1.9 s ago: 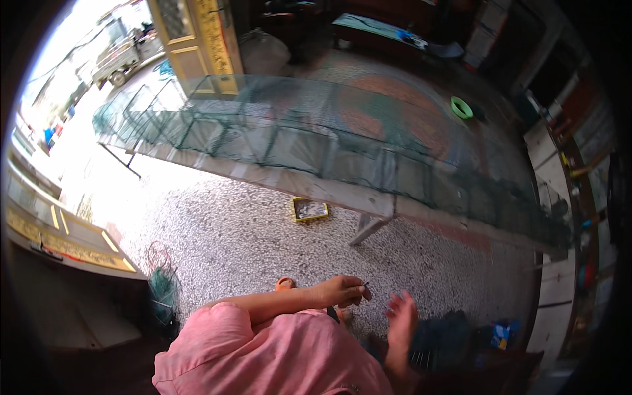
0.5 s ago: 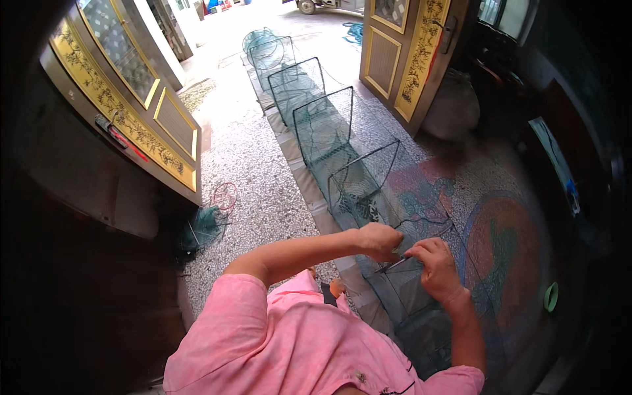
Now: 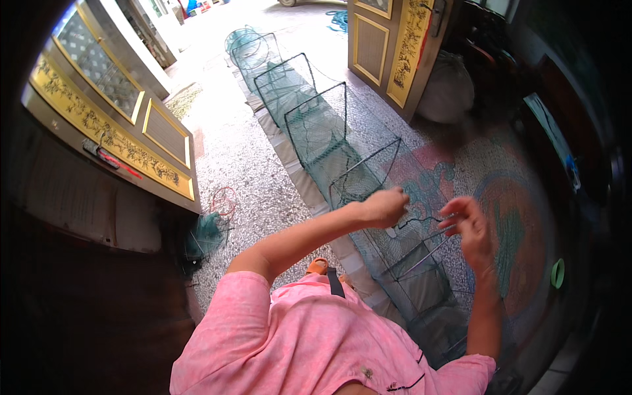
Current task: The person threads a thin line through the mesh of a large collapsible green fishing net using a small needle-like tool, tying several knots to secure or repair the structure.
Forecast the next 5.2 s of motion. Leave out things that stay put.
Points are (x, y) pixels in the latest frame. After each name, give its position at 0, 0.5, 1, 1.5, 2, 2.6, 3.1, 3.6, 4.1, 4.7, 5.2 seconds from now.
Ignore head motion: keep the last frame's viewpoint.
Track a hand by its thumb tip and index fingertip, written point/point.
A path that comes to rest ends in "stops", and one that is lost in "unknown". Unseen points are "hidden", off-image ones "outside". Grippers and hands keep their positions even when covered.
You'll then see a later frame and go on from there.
left hand: (401, 215)/(404, 207) (404, 202)/(408, 194) (366, 192)/(403, 177) (367, 164)/(373, 156) (356, 137)/(360, 135) (341, 146)/(344, 142) (343, 148)/(346, 145) (352, 151)/(355, 147) (368, 198)/(384, 175) (352, 242)/(367, 235) (352, 243)/(365, 240)
right hand: (456, 222)/(445, 213) (424, 188)/(431, 185) (436, 195)/(439, 186) (382, 187)/(369, 169) (385, 177)/(381, 156) (382, 164)/(387, 152) (379, 164)/(382, 157) (374, 168)/(378, 165) (390, 180)/(394, 176) (395, 270)/(394, 266) (389, 259)/(392, 253)

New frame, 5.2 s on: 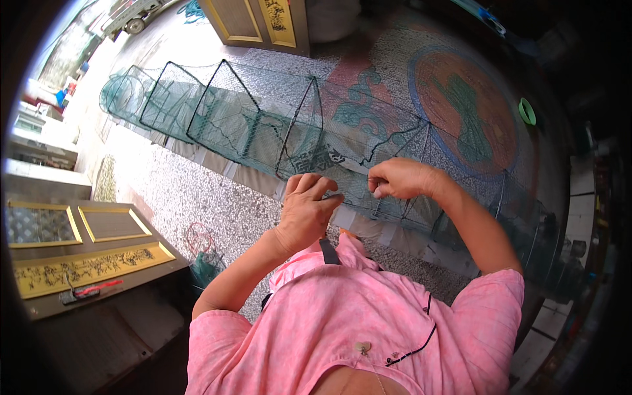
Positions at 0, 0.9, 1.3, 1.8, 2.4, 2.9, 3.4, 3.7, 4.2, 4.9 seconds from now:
long green collapsible fishing net: (370, 156) (468, 203) (508, 237) (497, 230) (500, 223) (499, 221) (504, 222) (499, 221) (499, 221) (492, 219)
small dark needle-like tool: hidden (395, 205) (484, 278) (498, 296) hidden hidden (543, 227) (538, 220) hidden hidden
left hand: (334, 207)/(344, 197) (336, 207)/(351, 189) (455, 232)/(461, 231) (471, 233)/(470, 227) (485, 228)/(484, 227) (485, 246)/(482, 241) (517, 241)/(513, 233) (512, 238)/(514, 234) (508, 227)/(508, 225) (477, 203)/(482, 187)
right hand: (378, 196)/(376, 188) (399, 218)/(396, 198) (481, 283)/(484, 265) (498, 293)/(506, 277) (481, 258)/(478, 253) (530, 254)/(527, 243) (543, 223)/(540, 215) (538, 216)/(533, 211) (538, 229)/(534, 227) (540, 196)/(538, 190)

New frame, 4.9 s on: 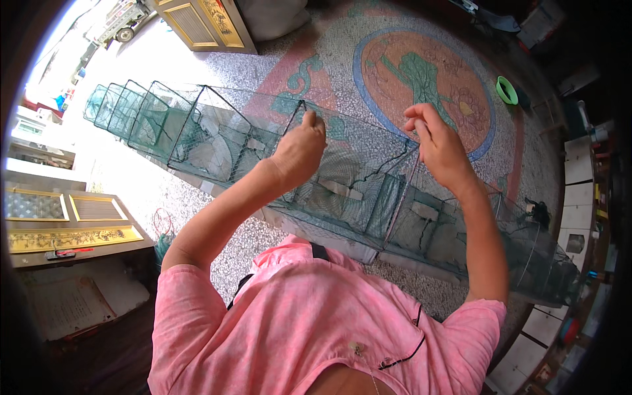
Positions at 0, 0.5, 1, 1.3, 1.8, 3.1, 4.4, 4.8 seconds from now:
small dark needle-like tool: hidden hidden (410, 115) (325, 148) hidden hidden hidden hidden
left hand: (318, 155)/(328, 136) (328, 147)/(332, 140) (269, 132)/(281, 126) (255, 200)/(269, 190) (275, 176)/(284, 143) (254, 135)/(263, 134) (267, 157)/(276, 159) (302, 168)/(303, 143)
right hand: (411, 128)/(406, 120) (360, 136)/(357, 124) (377, 122)/(367, 110) (303, 156)/(301, 140) (309, 131)/(301, 139) (291, 151)/(296, 168) (299, 155)/(301, 157) (320, 158)/(322, 160)

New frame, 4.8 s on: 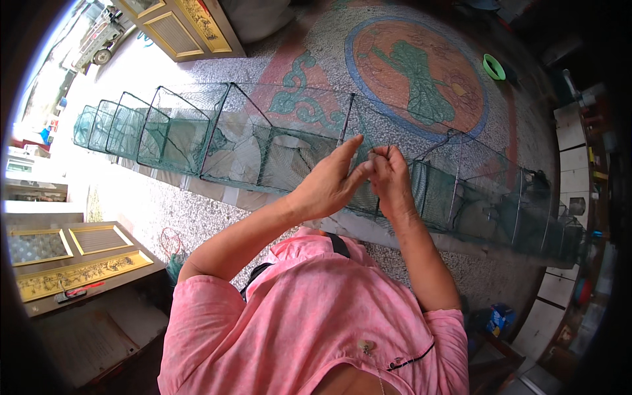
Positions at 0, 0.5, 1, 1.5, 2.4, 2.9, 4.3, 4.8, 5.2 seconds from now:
long green collapsible fishing net: (385, 170) (385, 170) (385, 170) (385, 170) (458, 179) (464, 192) (484, 170) stops
small dark needle-like tool: hidden hidden (457, 165) hidden hidden hidden hidden (548, 299) (540, 307)
left hand: (368, 163)/(358, 137) (355, 146)/(345, 130) (360, 178)/(352, 140) (472, 238)/(496, 216) (498, 232)/(502, 228) (506, 227)/(506, 226) (536, 225)/(532, 225) (541, 303)/(539, 298) (536, 305)/(532, 308)
right hand: (373, 152)/(374, 153) (356, 151)/(354, 151) (449, 165)/(428, 146) outside (523, 298)/(527, 286) (515, 257)/(515, 246) (545, 278)/(544, 272) (560, 294)/(559, 288) (544, 314)/(543, 309)

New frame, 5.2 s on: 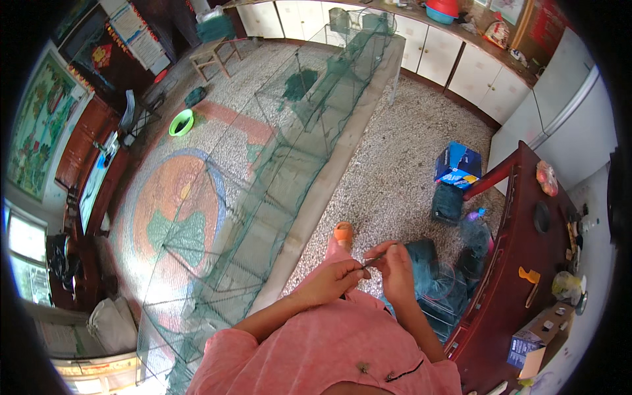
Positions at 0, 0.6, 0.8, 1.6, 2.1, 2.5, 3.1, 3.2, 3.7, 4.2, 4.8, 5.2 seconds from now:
long green collapsible fishing net: (232, 227) (232, 227) (232, 227) (232, 227) (232, 227) (326, 66) (331, 72) stops
small dark needle-like tool: (371, 261) (440, 173) (440, 149) (450, 94) (424, 41) (392, 23) (386, 26) (386, 26) (386, 27) (397, 22) (391, 28) (385, 26)
left hand: (359, 274)/(365, 278) (370, 160)/(375, 162) (371, 139)/(375, 142) (392, 59)/(395, 59) (391, 38)/(390, 38) (388, 30)/(383, 24) (383, 34)/(381, 29) (383, 34)/(381, 29) (383, 33)/(381, 30) (388, 31)/(383, 29) (380, 20)/(380, 21) (373, 26)/(371, 28)
right hand: (395, 247)/(380, 249) (458, 156)/(449, 157) (459, 140)/(451, 140) (450, 91)/(448, 94) (416, 41)/(414, 38) (389, 26)/(386, 20) (385, 29)/(382, 25) (384, 29)/(382, 25) (384, 29)/(383, 25) (401, 21)/(398, 22) (393, 28)/(392, 27) (385, 26)/(383, 24)

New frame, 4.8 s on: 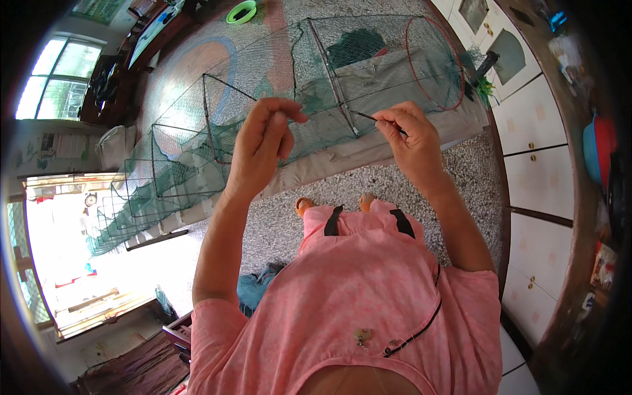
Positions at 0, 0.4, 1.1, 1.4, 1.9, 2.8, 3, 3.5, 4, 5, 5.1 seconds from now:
small dark needle-like tool: (375, 119) (353, 107) (332, 61) (493, 60) (530, 137) (382, 99) (396, 92) (406, 105) (402, 119) (387, 119) (388, 123)
left hand: (281, 115)/(297, 111) (304, 101)/(315, 94) (295, 116)/(308, 107) (295, 144)/(305, 129) (329, 144)/(332, 135) (365, 124)/(360, 112) (364, 126)/(360, 108) (358, 124)/(359, 104) (364, 128)/(362, 110) (351, 129)/(355, 119) (352, 132)/(354, 123)
right hand: (381, 123)/(381, 118) (354, 108)/(354, 100) (337, 16)/(337, 14) unknown

